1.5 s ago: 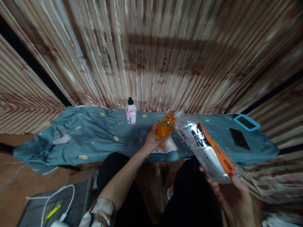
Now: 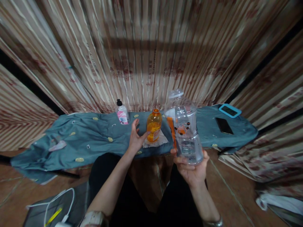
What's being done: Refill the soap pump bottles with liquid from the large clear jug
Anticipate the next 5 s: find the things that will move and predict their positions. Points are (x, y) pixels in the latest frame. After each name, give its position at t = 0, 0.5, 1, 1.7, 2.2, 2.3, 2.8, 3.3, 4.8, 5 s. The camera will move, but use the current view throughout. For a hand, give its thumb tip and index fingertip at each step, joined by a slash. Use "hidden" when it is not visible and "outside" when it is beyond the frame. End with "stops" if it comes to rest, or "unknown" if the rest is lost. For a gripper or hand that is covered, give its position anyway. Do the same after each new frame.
large clear plastic jug: (185, 129) (159, 141) (137, 149) (118, 127) (117, 127) (116, 127) (118, 129) stops
left hand: (150, 132)/(139, 119) (167, 162)/(157, 142) (149, 162)/(138, 153) (127, 135)/(115, 130) (125, 133)/(114, 130) (125, 133)/(114, 130) (126, 139)/(116, 131) (121, 142)/(108, 135) unknown
right hand: (203, 150)/(178, 145) (175, 152)/(162, 154) (152, 155)/(144, 161) (167, 165)/(156, 168) (171, 163)/(161, 164) (171, 163)/(161, 164) (177, 162)/(167, 163) (186, 157)/(176, 156) (176, 136)/(177, 131) (176, 135)/(177, 132)

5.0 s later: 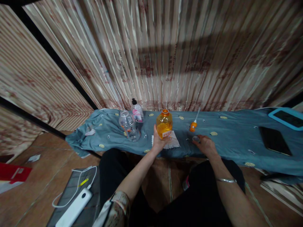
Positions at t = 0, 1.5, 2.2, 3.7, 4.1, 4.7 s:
orange pump head with tube: (193, 127) (193, 126) (251, 131) (168, 106) (167, 107) (167, 108)
left hand: (172, 139)/(157, 123) (167, 139)/(161, 131) stops
right hand: (193, 140)/(195, 136) (190, 129)/(191, 124) (230, 129)/(235, 112) (161, 110)/(162, 108) (161, 113)/(161, 110) (161, 115)/(161, 112)

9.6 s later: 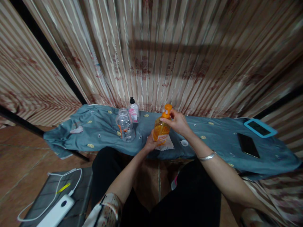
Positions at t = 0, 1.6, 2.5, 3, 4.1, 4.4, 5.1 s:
orange soap bottle: (161, 129) (162, 128) (159, 129) (156, 128) (161, 130) stops
orange pump head with tube: (167, 111) (167, 111) (160, 109) (158, 108) (165, 111) stops
white paper tissue: (166, 145) (166, 145) (166, 145) (169, 144) (186, 121) (174, 133) (172, 124)
left hand: (165, 141)/(159, 131) (166, 142)/(157, 126) (165, 129)/(157, 121) (160, 128)/(153, 119) (166, 132)/(159, 118) (167, 133)/(157, 116) (166, 133)/(152, 115)
right hand: (161, 117)/(163, 114) (169, 135)/(171, 131) (168, 142)/(169, 139) (172, 140)/(174, 135) (169, 118)/(171, 111) (165, 120)/(165, 118) (163, 113)/(162, 113)

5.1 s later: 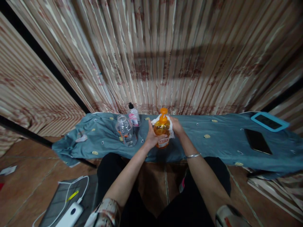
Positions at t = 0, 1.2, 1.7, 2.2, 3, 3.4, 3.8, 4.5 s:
orange soap bottle: (162, 132) (163, 134) (163, 134) (163, 134) (164, 123) (163, 134) (164, 134) (161, 129)
white paper tissue: (169, 126) (170, 134) (170, 127) (172, 140) (163, 128) (170, 141) (173, 128) (160, 131)
left hand: (167, 136)/(152, 118) (159, 137)/(154, 129) (168, 141)/(161, 126) (167, 142)/(159, 127) (164, 139)/(161, 129) (166, 142)/(159, 127) (168, 142)/(160, 127) (164, 139)/(160, 127)
right hand: (163, 115)/(162, 115) (162, 119)/(161, 117) (161, 113)/(160, 111) (164, 123)/(164, 121) (156, 132)/(156, 126) (168, 129)/(169, 123) (158, 111)/(156, 112) (161, 133)/(166, 119)

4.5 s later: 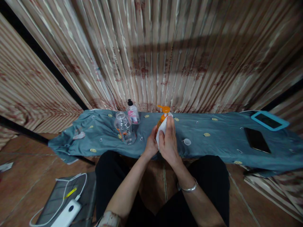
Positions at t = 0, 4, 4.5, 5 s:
orange soap bottle: (160, 127) (160, 133) stops
orange pump head with tube: (166, 113) (162, 113) (158, 112) (162, 114)
white paper tissue: (162, 129) (172, 130) (173, 140) (170, 143)
left hand: (164, 137)/(160, 125) (163, 137)/(155, 122) (161, 137)/(148, 119) (163, 138)/(151, 121)
right hand: (161, 131)/(167, 117) (165, 107)/(162, 107) (162, 120)/(162, 118) (165, 122)/(163, 120)

